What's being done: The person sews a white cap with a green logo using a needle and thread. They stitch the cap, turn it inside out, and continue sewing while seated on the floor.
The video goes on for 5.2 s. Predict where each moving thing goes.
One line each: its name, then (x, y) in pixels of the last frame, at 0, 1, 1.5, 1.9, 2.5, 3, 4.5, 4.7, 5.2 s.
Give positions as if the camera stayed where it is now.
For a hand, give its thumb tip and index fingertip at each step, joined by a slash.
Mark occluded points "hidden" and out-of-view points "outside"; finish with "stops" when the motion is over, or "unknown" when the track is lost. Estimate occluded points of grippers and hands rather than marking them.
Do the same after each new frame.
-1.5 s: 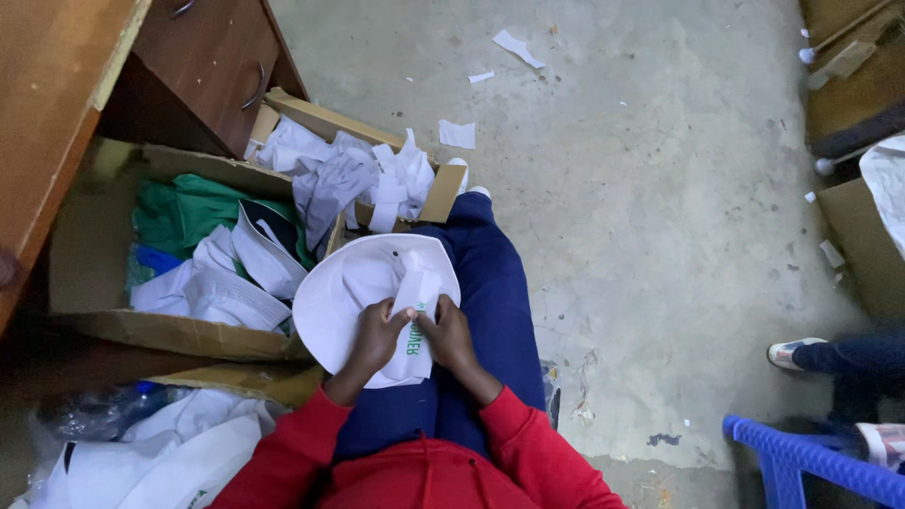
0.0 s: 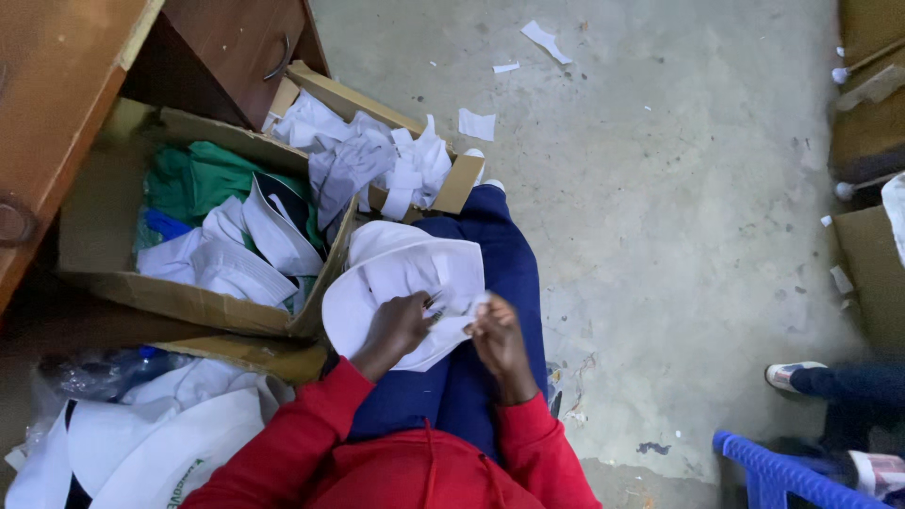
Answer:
white bucket hat with green logo: (403, 297) (419, 298) (420, 297) (419, 297) (415, 291) (411, 296) (460, 334) (459, 339) (459, 348)
small thread snips: (428, 301) hidden hidden (393, 131) (416, 351) (401, 332) (419, 339) (417, 345) (428, 378)
white strip of embroidery backing: (455, 304) (382, 159) (405, 177) (400, 195) stops
left hand: (434, 328)/(429, 314) (409, 160)/(404, 142) (406, 135)/(409, 155) (415, 139)/(418, 138) (438, 360)/(422, 351) (417, 346)/(413, 342) (437, 361)/(421, 353) (429, 360)/(420, 361) (441, 373)/(429, 374)
right hand: (477, 318)/(478, 313) (431, 316)/(429, 316) (436, 308)/(433, 312) (436, 307)/(434, 310) (450, 316)/(436, 313) (437, 335)/(418, 326) (435, 352)/(430, 347) (433, 357)/(431, 359) (441, 358)/(433, 360)

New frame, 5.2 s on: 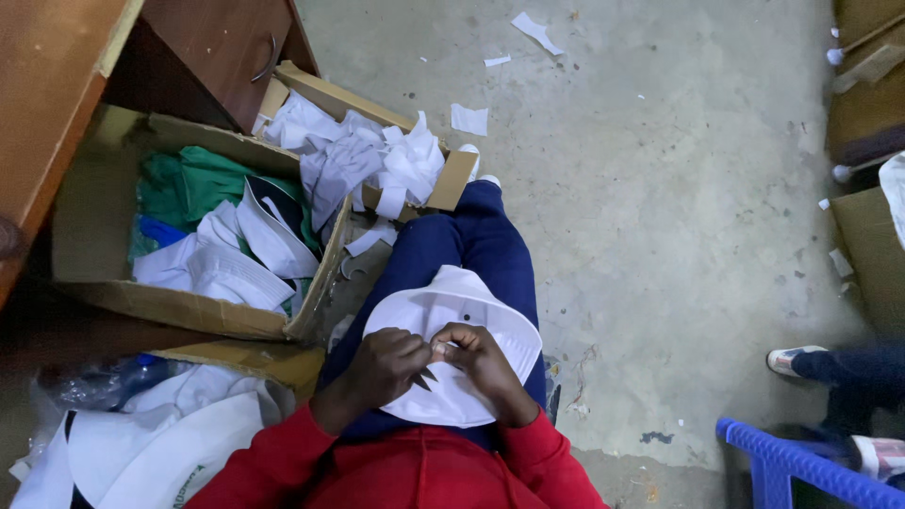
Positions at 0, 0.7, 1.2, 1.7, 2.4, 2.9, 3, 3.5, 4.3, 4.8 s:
white bucket hat with green logo: (452, 346) (436, 346) (420, 337) (413, 337) (416, 321) (435, 342) (433, 344) (437, 354) (458, 360) (456, 359)
small thread snips: (423, 378) (422, 381) (432, 393) (442, 330) (418, 305) (412, 305) (408, 309) (443, 335) (275, 296) (389, 226)
left hand: (436, 372)/(424, 373) (422, 378)/(426, 385) (462, 403)/(434, 403) (439, 341)/(453, 329) (436, 323)/(423, 321) (442, 327)/(435, 330) (437, 328)/(428, 329) (453, 360)/(445, 346) (320, 305)/(324, 317) (405, 192)/(405, 202)
right hand: (434, 357)/(427, 360) (409, 420)/(381, 387) (385, 406)/(377, 384) (392, 409)/(377, 393) (442, 395)/(427, 392) (443, 349)/(444, 330) (439, 347)/(442, 343) (448, 357)/(449, 353) (498, 347)/(488, 346) (486, 334)/(484, 337)

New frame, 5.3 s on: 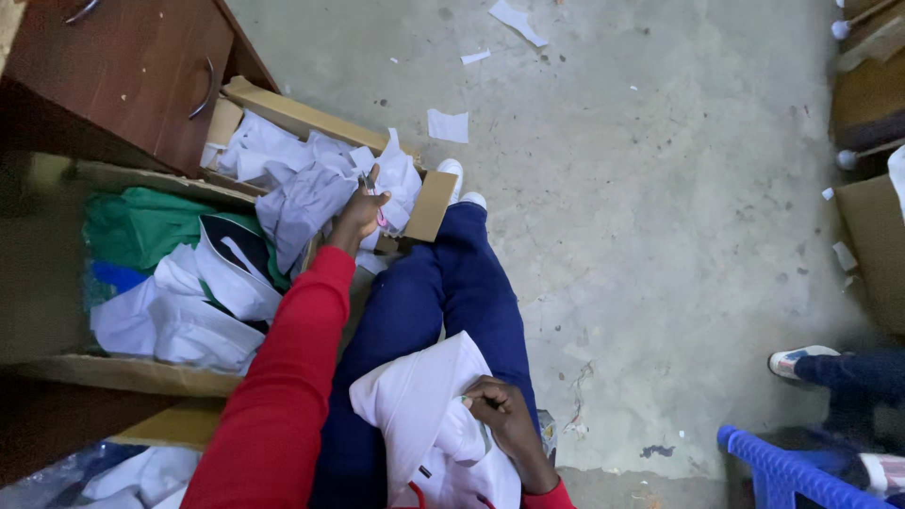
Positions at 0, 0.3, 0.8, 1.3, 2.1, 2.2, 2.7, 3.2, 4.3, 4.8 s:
white bucket hat with green logo: (433, 421) (433, 419) (409, 426) (223, 456) outside stops
white bucket hat with green logo and dark lining: (238, 267) (238, 267) (238, 267) (238, 267) (238, 267) (229, 265) (191, 260) (402, 342) (427, 301) (499, 352)
small thread snips: (371, 198) (380, 229) (284, 354) outside (116, 381) (118, 364) (123, 299) (225, 407) (285, 386) (337, 376)
left hand: (408, 186)/(386, 148) (401, 246)/(405, 242) (391, 423)/(379, 417) outside (228, 325)/(250, 307) (225, 296)/(233, 271) (125, 293)/(119, 271) (270, 419)/(284, 435) (333, 389)/(322, 399) (369, 389)/(374, 390)
right hand: (463, 409)/(465, 412) (464, 402)/(464, 403) (418, 437)/(410, 418) (372, 442)/(377, 402) (373, 418)/(380, 373) (371, 408)/(379, 370) (377, 403)/(385, 366) (504, 391)/(419, 377) (456, 389)/(426, 377) (485, 392)/(455, 375)

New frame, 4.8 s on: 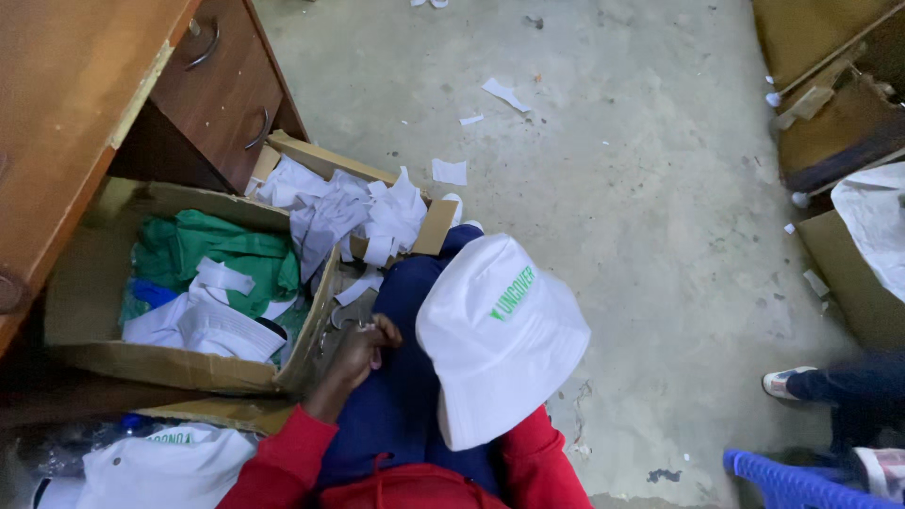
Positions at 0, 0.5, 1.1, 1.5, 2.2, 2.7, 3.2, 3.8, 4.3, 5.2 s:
white bucket hat with green logo and dark lining: (501, 336) (417, 343) (417, 348) (405, 353) (413, 345) (406, 352) (409, 349) stops
small thread snips: (365, 327) (431, 352) (437, 413) (406, 350) (422, 372) (411, 390) (398, 408) (401, 403) (410, 390) (408, 391)
left hand: (391, 340)/(395, 339) (448, 369)/(439, 325) (434, 419)/(456, 385) (422, 366)/(430, 333) (424, 391)/(427, 356) (427, 435)/(438, 410) (408, 417)/(408, 396) (413, 414)/(411, 404) stops
right hand: (487, 327)/(463, 318) (495, 354)/(471, 346) (473, 362)/(450, 355) (429, 385)/(425, 374) (422, 378)/(431, 353) (412, 390)/(413, 365) (423, 380)/(419, 357) (417, 375)/(423, 365) (419, 370)/(424, 360) (420, 371)/(427, 356)

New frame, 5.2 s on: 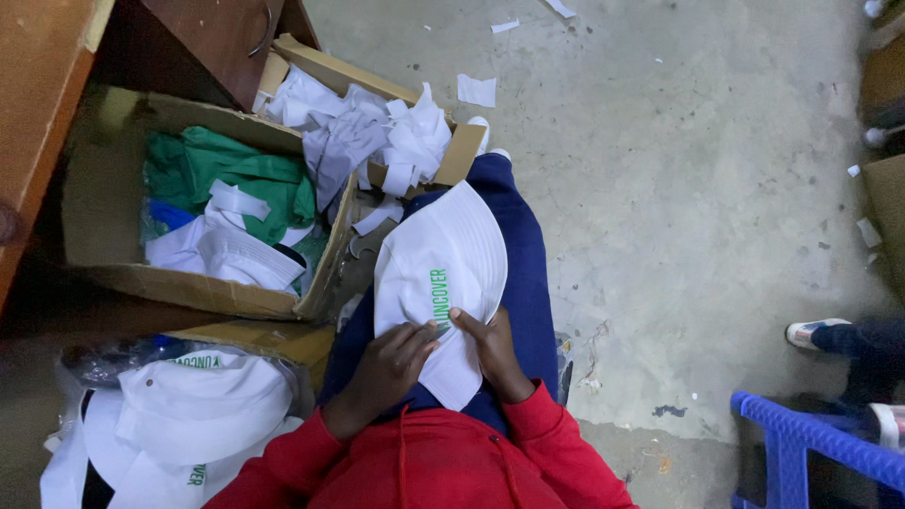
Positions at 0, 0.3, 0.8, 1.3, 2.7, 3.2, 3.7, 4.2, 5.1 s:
left hand: (442, 351)/(440, 346) (436, 350)/(436, 347) (438, 351)/(437, 346) (438, 351)/(435, 345) (436, 346)/(436, 337) (438, 344)/(438, 337) (442, 346)/(443, 337) (440, 345)/(442, 337) (441, 331)/(438, 317)
right hand: (446, 314)/(454, 298) (448, 315)/(455, 302) (445, 315)/(453, 302) (447, 316)/(455, 303) (447, 315)/(454, 292) (447, 312)/(450, 294) (448, 314)/(450, 296) (450, 313)/(452, 291) (457, 329)/(440, 316)

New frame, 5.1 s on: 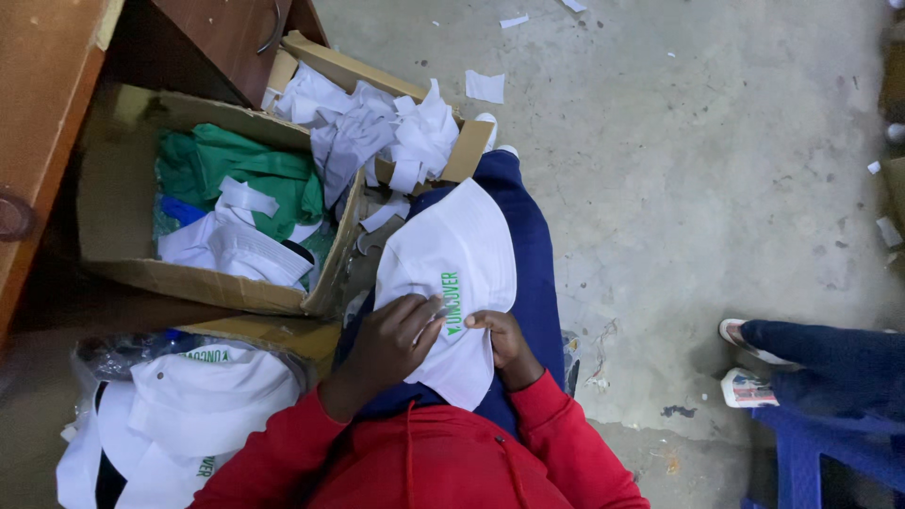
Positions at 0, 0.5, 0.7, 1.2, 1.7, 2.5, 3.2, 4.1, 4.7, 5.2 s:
right hand: (464, 326)/(447, 313) (467, 327)/(445, 316) (469, 329)/(448, 316) (468, 330)/(446, 313) (467, 325)/(445, 316) (470, 330)/(445, 313) (471, 337)/(446, 319) (473, 332)/(445, 316) (481, 342)/(451, 310) (483, 342)/(451, 312)

